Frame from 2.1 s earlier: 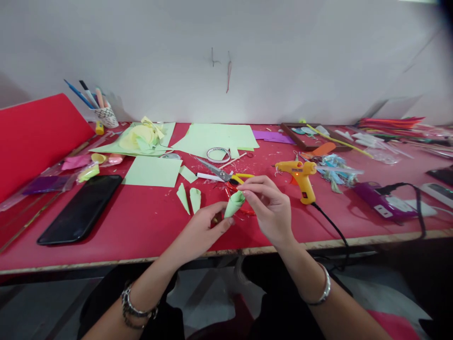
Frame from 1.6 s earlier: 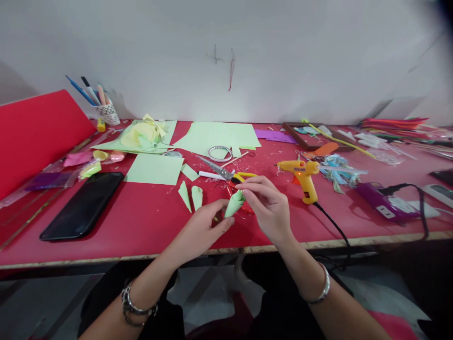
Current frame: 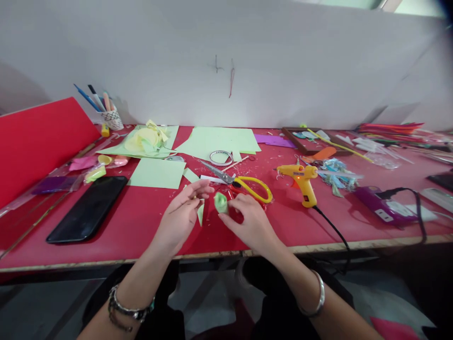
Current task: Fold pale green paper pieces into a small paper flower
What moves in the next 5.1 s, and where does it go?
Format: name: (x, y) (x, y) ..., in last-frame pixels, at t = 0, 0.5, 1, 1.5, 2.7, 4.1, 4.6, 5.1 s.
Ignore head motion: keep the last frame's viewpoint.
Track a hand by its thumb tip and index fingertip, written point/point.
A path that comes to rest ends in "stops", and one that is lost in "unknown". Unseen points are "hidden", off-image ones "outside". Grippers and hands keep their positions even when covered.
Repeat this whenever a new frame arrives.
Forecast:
pale green paper cone bouquet: (221, 203) (217, 207) (214, 213) (214, 213) (214, 213) (214, 213) (214, 213) (209, 212)
left hand: (201, 197)/(208, 182) (200, 195)/(205, 184) (202, 194)/(206, 184) (218, 201)/(218, 179) (192, 191)/(193, 195) (192, 192)/(192, 182) stops
right hand: (222, 212)/(226, 214) (222, 207)/(230, 211) (233, 208)/(232, 216) (221, 211)/(218, 208) (234, 195)/(235, 195) (233, 196)/(226, 193) (222, 209)/(221, 210) (215, 218)/(211, 216)

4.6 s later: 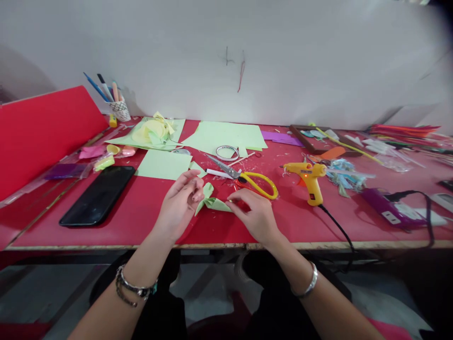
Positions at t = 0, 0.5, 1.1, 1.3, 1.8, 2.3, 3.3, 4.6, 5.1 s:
pale green paper cone bouquet: (219, 205) (215, 204) (219, 204) (226, 192) (223, 191) (222, 197) stops
left hand: (198, 184)/(199, 175) (197, 184)/(198, 175) (195, 183)/(196, 177) (190, 178)/(196, 178) (234, 195)/(234, 187) (232, 199)/(231, 200) stops
right hand: (228, 202)/(227, 203) (221, 210)/(217, 209) (224, 210)/(220, 185) (229, 201)/(236, 176) (230, 204)/(242, 176) (233, 216)/(233, 182) (233, 217)/(229, 185) (234, 215)/(231, 184) (243, 200)/(238, 182)

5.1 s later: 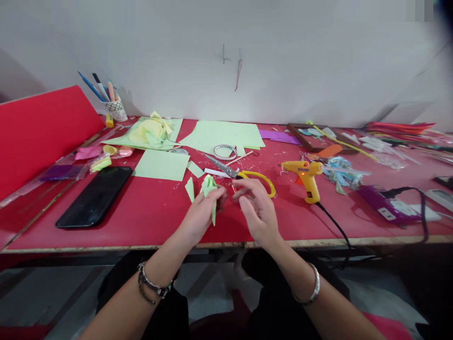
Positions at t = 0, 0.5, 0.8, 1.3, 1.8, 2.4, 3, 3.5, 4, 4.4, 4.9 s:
small pinch of yellow clay: hidden hidden hidden (234, 191) hidden hidden (223, 192) hidden hidden hidden hidden
right hand: (240, 199)/(235, 181) (229, 200)/(224, 188) (230, 200)/(226, 193) (238, 194)/(230, 186) (239, 196)/(227, 189) (238, 195)/(233, 194) (245, 188)/(245, 183) (244, 186)/(237, 181) (247, 184)/(238, 186) (244, 187)/(240, 181) (246, 186)/(245, 176)

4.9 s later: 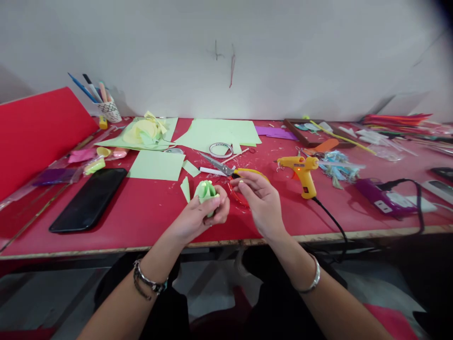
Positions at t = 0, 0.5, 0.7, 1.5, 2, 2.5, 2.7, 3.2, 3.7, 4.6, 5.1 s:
pale green paper cone bouquet: (207, 194) (211, 204) (211, 203) (216, 205) (217, 204) (219, 198) (221, 198) (230, 204) (227, 197) (232, 199) (228, 206)
left hand: (223, 195)/(221, 205) (225, 215)/(220, 224) (226, 216)/(222, 222) (234, 220)/(224, 226) (234, 216)/(227, 215) (234, 207)/(235, 198) (235, 210)/(237, 194) (227, 195)/(234, 192) (218, 185)/(219, 185) (202, 174)/(204, 188) (194, 172)/(195, 194)
right hand: (240, 184)/(240, 174) (237, 197)/(233, 194) (235, 200)/(229, 197) (231, 205)/(229, 205) (243, 197)/(232, 195) (221, 208)/(220, 192) (221, 208)/(222, 191) (235, 208)/(226, 191) (228, 197)/(227, 185) (224, 202)/(224, 200) (219, 209)/(220, 193)

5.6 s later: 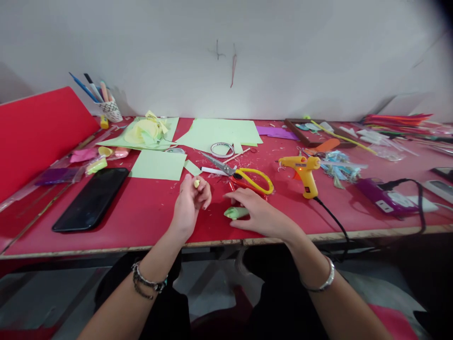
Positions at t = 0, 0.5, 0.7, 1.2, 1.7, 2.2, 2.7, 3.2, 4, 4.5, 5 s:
small pinch of yellow clay: (197, 183) (227, 193) (230, 196) (217, 187) (205, 178) (221, 198) (216, 198) (210, 199) hidden hidden hidden
left hand: (195, 172)/(200, 192) (231, 196)/(232, 198) (231, 200)/(234, 201) (232, 196)/(236, 202) (204, 177)/(210, 184) (221, 194)/(226, 200) (223, 186)/(219, 202) (221, 187)/(214, 201) (209, 180)/(211, 184) (194, 175)/(195, 173) (189, 176)/(196, 178)
right hand: (233, 222)/(223, 199) (224, 216)/(218, 197) (233, 204)/(224, 185) (234, 199)/(229, 199) (241, 186)/(236, 185) (234, 193)/(230, 194) (236, 191)/(235, 191) (236, 192)/(232, 192) (242, 186)/(238, 185) (229, 193)/(225, 185) (227, 197)/(223, 196)

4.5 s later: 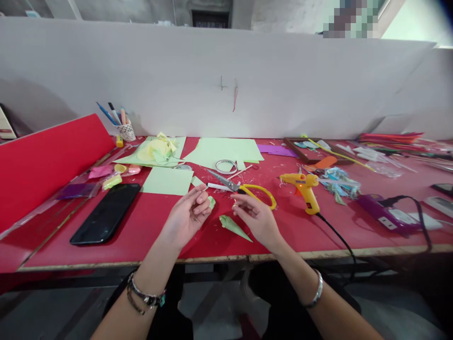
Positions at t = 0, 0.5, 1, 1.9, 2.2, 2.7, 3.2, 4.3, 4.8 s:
pale green paper cone bouquet: (234, 227) (234, 227) (234, 227) (226, 225) (225, 225) (226, 225) (231, 221) (276, 125) (268, 152)
small pinch of yellow clay: hidden hidden hidden hidden hidden (187, 222) hidden (174, 206) hidden
left hand: (204, 191)/(204, 189) (199, 192)/(205, 194) (225, 233)/(232, 233) (223, 238)/(233, 223) (222, 238)/(231, 225) (201, 214)/(210, 213) (184, 192)/(191, 192) (181, 200)/(184, 187) unknown
right hand: (235, 208)/(231, 201) (233, 212)/(229, 211) (229, 216)/(225, 217) (228, 214)/(220, 217) (228, 215)/(220, 220) (229, 221)/(224, 211) (228, 227)/(223, 209) (271, 124)/(273, 114) (262, 144)/(264, 142)

